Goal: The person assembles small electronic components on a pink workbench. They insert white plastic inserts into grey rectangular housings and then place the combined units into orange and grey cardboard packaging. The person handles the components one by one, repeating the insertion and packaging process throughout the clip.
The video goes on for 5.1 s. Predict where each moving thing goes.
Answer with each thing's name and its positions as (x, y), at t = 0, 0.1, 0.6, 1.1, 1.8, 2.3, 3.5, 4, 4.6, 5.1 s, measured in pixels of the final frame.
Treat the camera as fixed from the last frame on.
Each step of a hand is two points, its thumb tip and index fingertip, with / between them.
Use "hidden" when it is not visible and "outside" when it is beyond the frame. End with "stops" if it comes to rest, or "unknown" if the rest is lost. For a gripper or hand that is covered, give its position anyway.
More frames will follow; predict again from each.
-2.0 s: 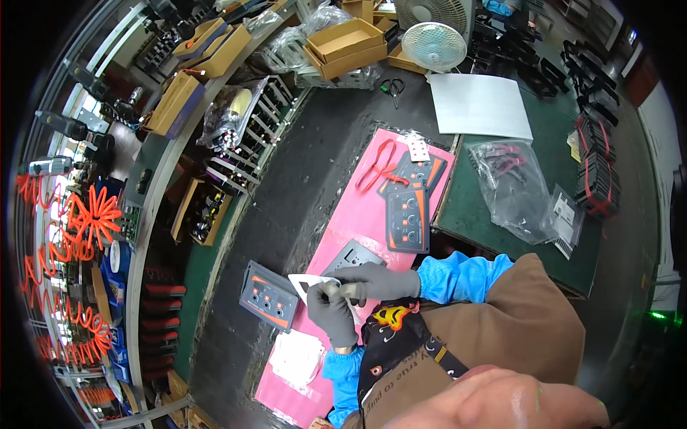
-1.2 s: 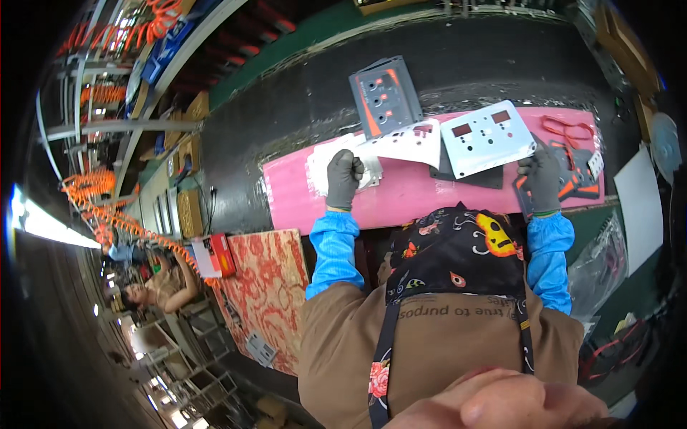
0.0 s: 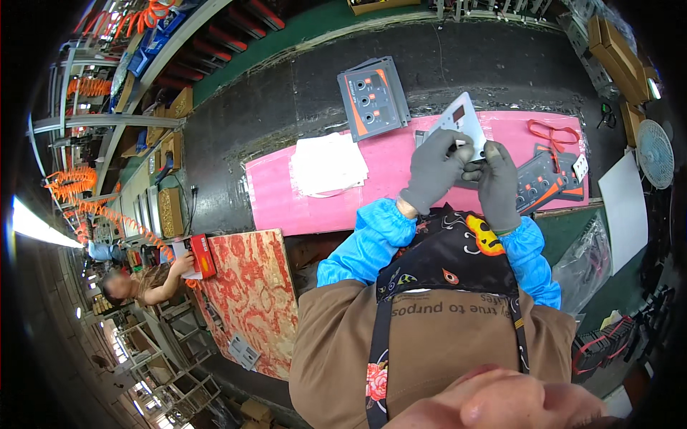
grey and orange faceplate sticker: (458, 127) (441, 128) (485, 150) (464, 121) (471, 136) (455, 160) stops
left hand: (473, 153)/(465, 141) (450, 143)/(446, 139) (308, 167)/(295, 165) (454, 124)/(435, 124) (439, 140)/(432, 147) (421, 156)/(414, 160) (421, 154)/(414, 159) stops
right hand: (491, 147)/(477, 144) (490, 144)/(479, 141) (530, 161)/(521, 160) (499, 151)/(497, 147) (512, 152)/(503, 151) (487, 177)/(489, 182) (485, 176)/(489, 181) stops

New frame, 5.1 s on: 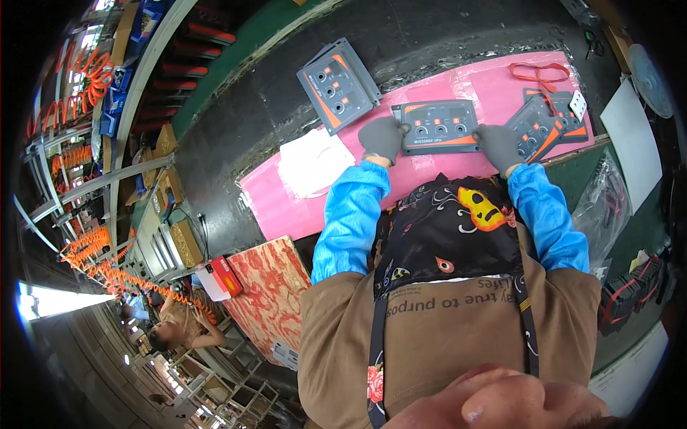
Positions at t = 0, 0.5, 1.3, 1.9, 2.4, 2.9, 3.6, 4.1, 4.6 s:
grey and orange faceplate sticker: (440, 124) (439, 121) (336, 88) stops
grey metal panel: (436, 128) (436, 125) (338, 86) stops
grey and orange faceplate sticker: (531, 132) (531, 132) (530, 135) (528, 138) (528, 136) (471, 105) (433, 106) (434, 104) (428, 108)
grey metal panel: hidden hidden (434, 129) (441, 127) (437, 131) (417, 143) stops
left hand: (410, 128)/(394, 132) (418, 135)/(410, 133) (402, 140)/(408, 131) (450, 148)/(459, 137) (460, 159)/(466, 151) (466, 118)/(479, 127) (454, 125)/(450, 126) (463, 124)/(460, 127) (464, 126)/(453, 126)
right hand: (475, 136)/(481, 134) (459, 135)/(476, 121) (506, 140)/(508, 114) (511, 170)/(511, 151) (515, 167)/(513, 151) (490, 145)/(482, 121) (466, 138)/(457, 104) stops

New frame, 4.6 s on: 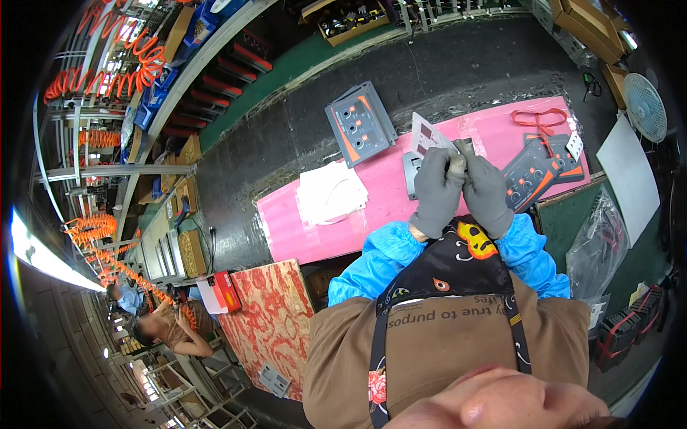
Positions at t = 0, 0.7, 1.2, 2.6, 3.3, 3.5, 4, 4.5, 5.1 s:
grey and orange faceplate sticker: (432, 138) (453, 147) (477, 133) (444, 149) (441, 168) stops
white backing sheet: (430, 138) (429, 152) (342, 172) (330, 189) stops
left hand: (464, 160)/(455, 161) (384, 152)/(402, 153) (322, 189)/(323, 195) (407, 158)/(407, 164) (409, 177)/(406, 184) stops
right hand: (466, 171)/(458, 140) (490, 143)/(473, 145) (523, 140)/(515, 138) (486, 147)/(479, 151) (472, 161)/(477, 162) stops

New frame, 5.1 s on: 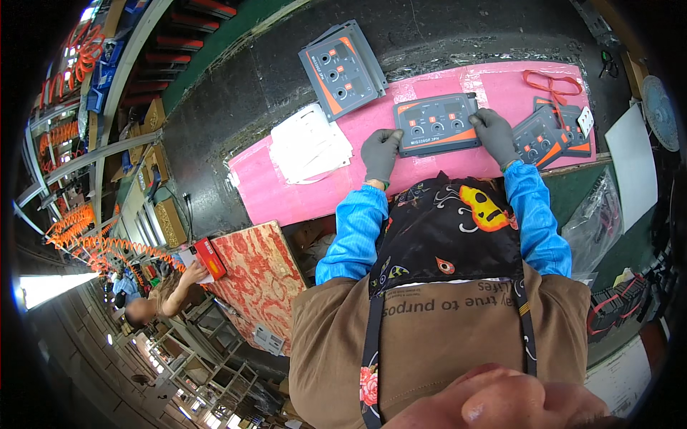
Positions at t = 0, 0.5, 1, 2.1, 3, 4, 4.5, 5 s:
grey and orange faceplate sticker: (436, 122) (437, 122) (437, 122) (436, 125) (340, 66) (339, 24) (330, 18) (328, 11)
grey metal panel: (437, 127) (437, 127) (437, 127) (436, 128) (340, 67) (337, 24) (331, 19) (328, 12)
stack of grey and orange panels: (342, 70) (342, 70) (342, 70) (342, 70) (343, 69) (336, 25) (330, 20) (329, 14)
left hand: (400, 132)/(397, 137) (400, 131)/(397, 136) (402, 130)/(395, 138) (439, 143)/(454, 127) (324, 72)/(306, 75) (317, 18)/(300, 33) (370, 62)/(360, 25) (357, 52)/(346, 5)
right hand: (473, 118)/(476, 118) (473, 118)/(476, 118) (471, 119)/(477, 119) (466, 129)/(461, 124) (375, 81)/(385, 62) (354, 20)/(369, 22) (455, 135)/(462, 121) (482, 181)/(486, 169)

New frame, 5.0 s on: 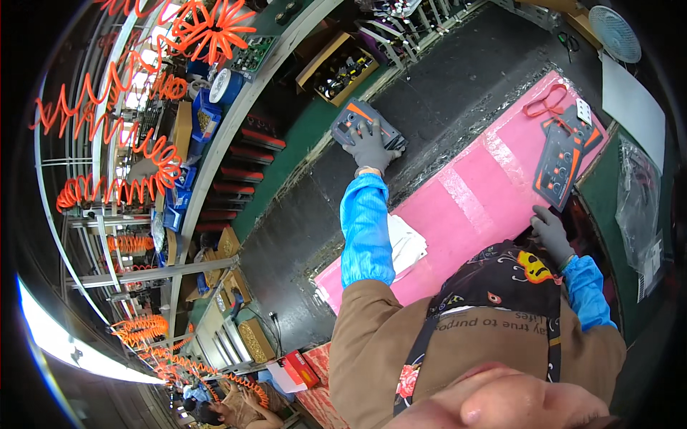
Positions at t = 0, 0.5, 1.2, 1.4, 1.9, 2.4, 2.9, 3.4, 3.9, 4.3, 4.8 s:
bundle of plain grey panels: hidden hidden hidden hidden (673, 242) hidden hidden (661, 236) (514, 232) (469, 225) (457, 213)
red plastic strap: hidden hidden hidden hidden (670, 241) hidden hidden (654, 246) (516, 252) (480, 221) (458, 213)
left hand: (399, 157)/(376, 120) (394, 164)/(374, 124) (541, 228)/(546, 200) (544, 236)/(550, 210) (598, 239)/(603, 214) (614, 231)/(617, 208) (637, 230)/(640, 210) (632, 204)/(641, 209) (491, 221)/(512, 206) (466, 240)/(470, 223) (470, 239)/(466, 230)
right hand: (534, 221)/(534, 209) (523, 215)/(523, 202) (611, 290)/(611, 286) (656, 275)/(655, 278) unknown

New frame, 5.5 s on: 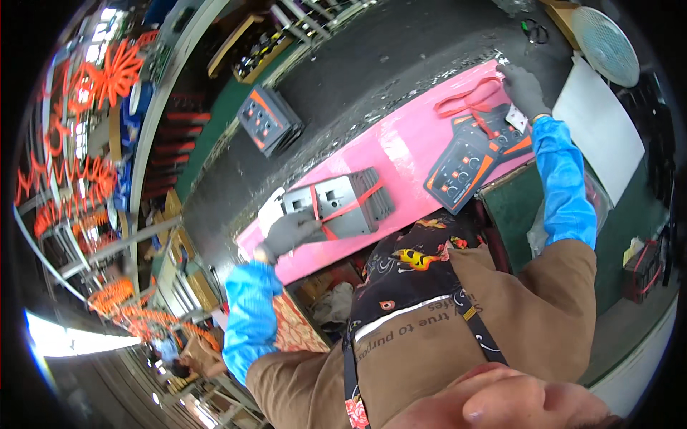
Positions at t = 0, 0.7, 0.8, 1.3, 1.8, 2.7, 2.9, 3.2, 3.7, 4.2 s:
bundle of plain grey panels: (338, 206) (344, 211) (341, 212) (334, 209) (333, 216) (327, 217) (326, 218) (326, 218) (331, 214) (350, 208)
red plastic strap: (321, 220) (325, 231) (325, 228) (324, 222) (322, 230) (314, 234) (315, 235) (336, 215) (365, 164) (380, 223)
black and green scissors: (534, 33) (545, 52) (547, 54) (553, 65) (552, 75) (341, 249) (351, 258) (408, 136) (375, 121) (375, 121)
left hand: (319, 224)/(315, 228) (324, 241)/(322, 246) (324, 237)/(322, 241) (327, 232)/(329, 228) (324, 241)/(324, 229) (319, 235)/(321, 227) (312, 238)/(320, 233) (278, 224)/(292, 217) (289, 188)/(315, 179) (300, 195)/(322, 187)
right hand: (508, 80)/(499, 67) (530, 36)/(523, 25) (538, 38)/(531, 26) (565, 77)/(549, 51) (560, 86)/(558, 62) (334, 250)/(341, 249) (337, 254)/(336, 230) (399, 146)/(404, 123) (382, 123)/(380, 112) (386, 157)/(376, 163)

